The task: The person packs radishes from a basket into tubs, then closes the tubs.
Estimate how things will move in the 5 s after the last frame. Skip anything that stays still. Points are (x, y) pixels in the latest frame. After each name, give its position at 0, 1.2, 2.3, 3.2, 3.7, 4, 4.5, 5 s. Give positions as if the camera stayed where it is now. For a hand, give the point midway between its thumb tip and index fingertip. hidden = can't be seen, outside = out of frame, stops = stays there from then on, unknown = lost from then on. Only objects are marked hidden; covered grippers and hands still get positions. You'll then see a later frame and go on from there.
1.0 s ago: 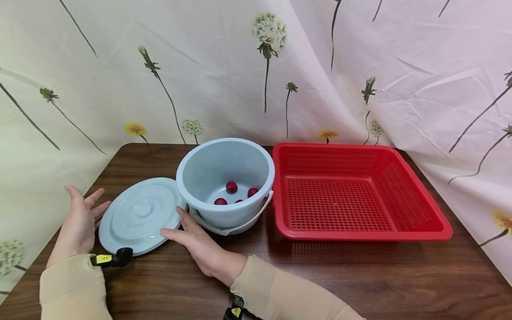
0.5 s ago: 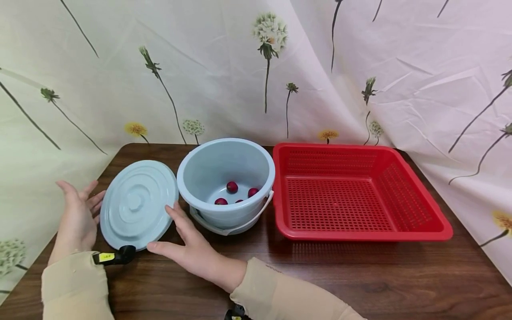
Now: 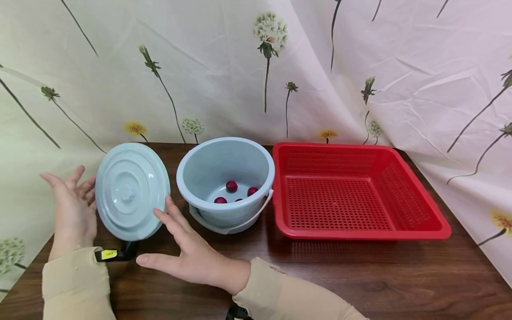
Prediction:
light blue round lid: (132, 191) (167, 161) (215, 156) (225, 164) (225, 168) stops
left hand: (58, 169) (81, 150) (132, 153) (148, 157) stops
right hand: (140, 230) (193, 190) (253, 150) (260, 149) stops

